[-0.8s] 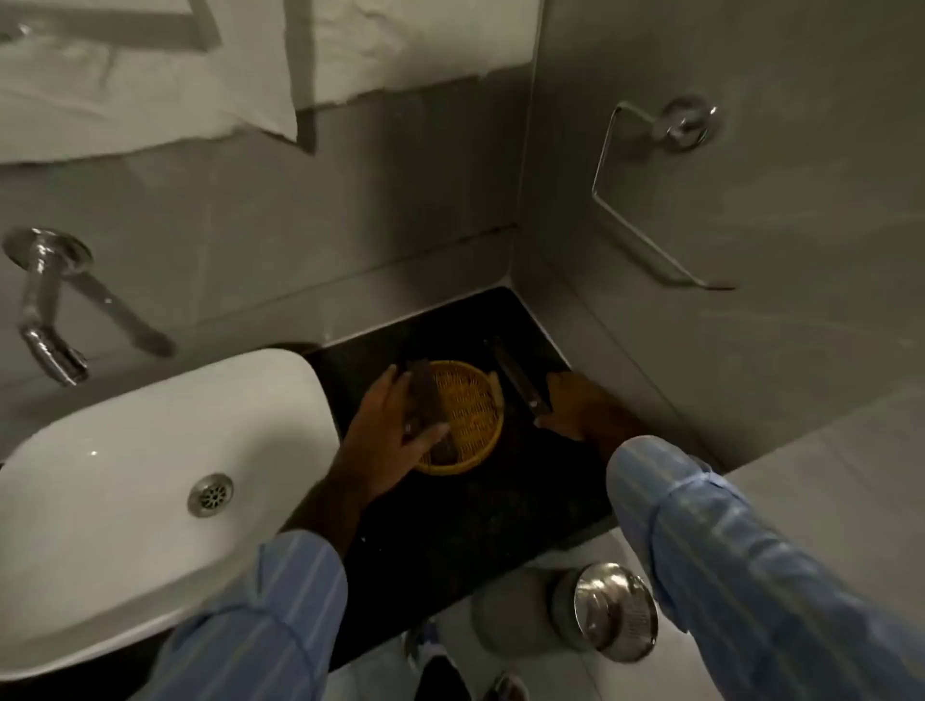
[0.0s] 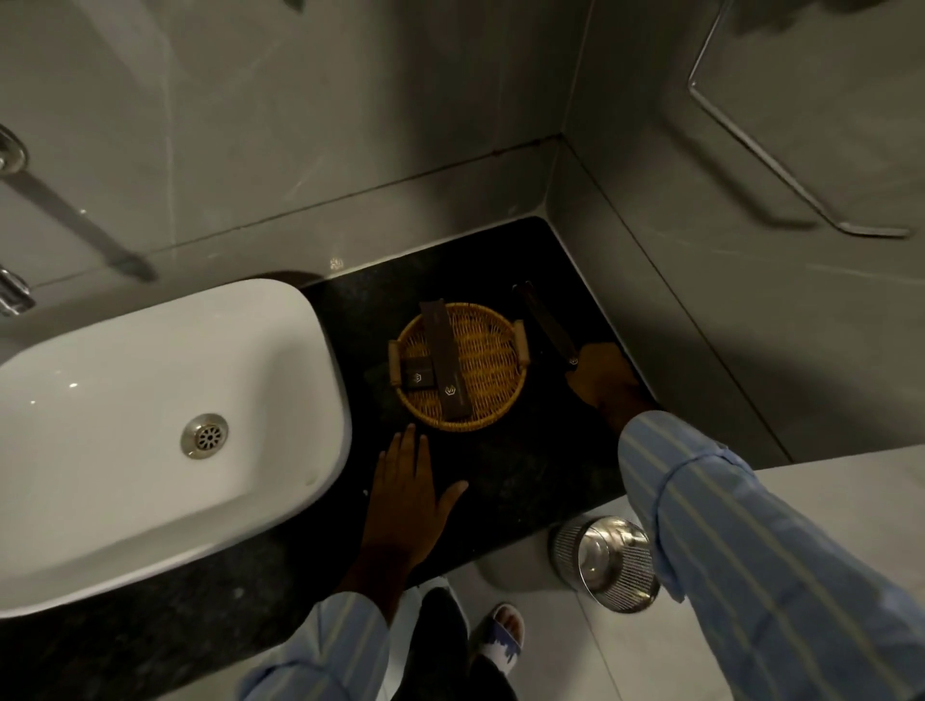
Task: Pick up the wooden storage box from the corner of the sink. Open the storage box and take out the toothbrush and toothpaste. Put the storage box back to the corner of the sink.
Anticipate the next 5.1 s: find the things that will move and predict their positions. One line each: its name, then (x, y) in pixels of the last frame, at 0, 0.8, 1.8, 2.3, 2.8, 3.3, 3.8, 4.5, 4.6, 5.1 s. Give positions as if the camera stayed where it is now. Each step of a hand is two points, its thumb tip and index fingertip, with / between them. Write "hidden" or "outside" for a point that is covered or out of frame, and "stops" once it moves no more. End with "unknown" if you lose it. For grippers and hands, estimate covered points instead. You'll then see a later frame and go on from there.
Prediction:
long dark brown box: (549, 325) (524, 200) (520, 147) (531, 139) (541, 46) (603, 32) outside (596, 380) (597, 423) (645, 578)
white toothbrush and small toothpaste tube: hidden hidden hidden hidden (452, 195) (505, 218) (510, 258) (570, 425) (590, 468) (658, 576)
left hand: (463, 480)/(421, 435) (448, 112)/(457, 124) (447, 79)/(430, 88) (394, 198)/(392, 185) (443, 148)/(472, 151) (532, 205)/(529, 173) (488, 289)/(494, 295) (572, 447)/(569, 445) (586, 486)/(582, 481) (654, 593)/(642, 587)
right hand: (574, 373)/(584, 369) (617, 280)/(630, 243) (584, 212)/(566, 263) (540, 131)/(530, 131) outside/(562, 2) outside/(653, 2) outside (661, 450)/(661, 448) (663, 495)/(666, 493) (729, 629)/(716, 634)

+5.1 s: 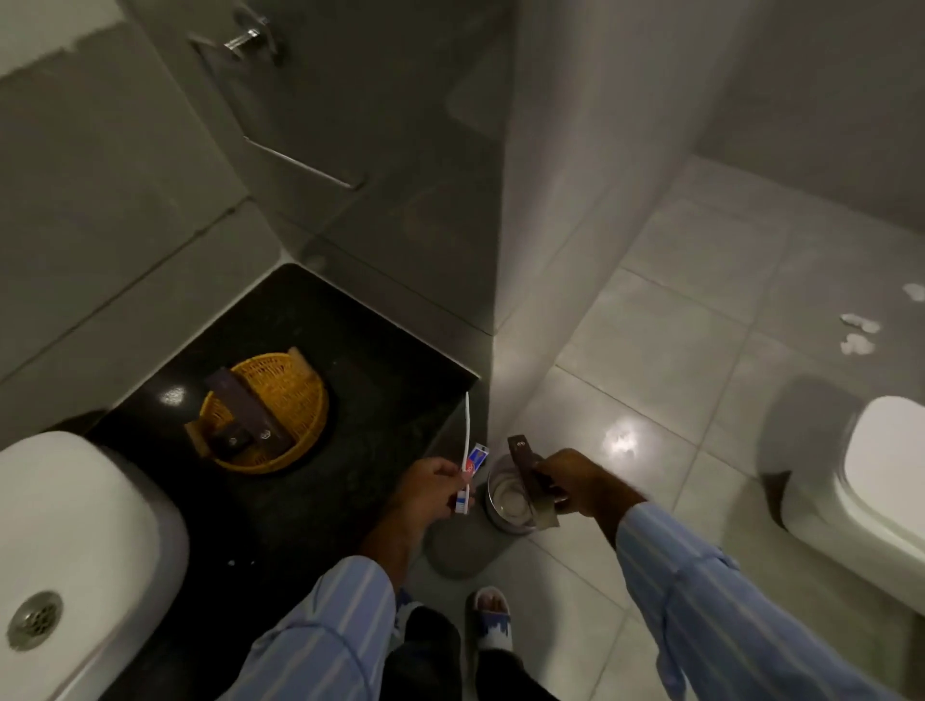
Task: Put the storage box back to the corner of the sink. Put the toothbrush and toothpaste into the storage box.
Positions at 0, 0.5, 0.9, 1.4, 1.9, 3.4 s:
long dark brown box: (532, 481) (545, 484) (508, 491) (508, 491) (508, 491) hidden
white toothbrush and small toothpaste tube: (470, 465) (481, 468) (455, 447) (332, 382) (247, 376) (268, 386)
left hand: (469, 478)/(467, 481) (477, 477)/(477, 477) (446, 459)/(444, 455) (295, 389)/(301, 379) (215, 362)/(226, 348) (239, 357)/(245, 355)
right hand: (533, 469)/(530, 478) (552, 467)/(549, 474) (492, 436)/(483, 421) (346, 354)/(346, 363) (233, 373)/(237, 370) (269, 374)/(279, 366)

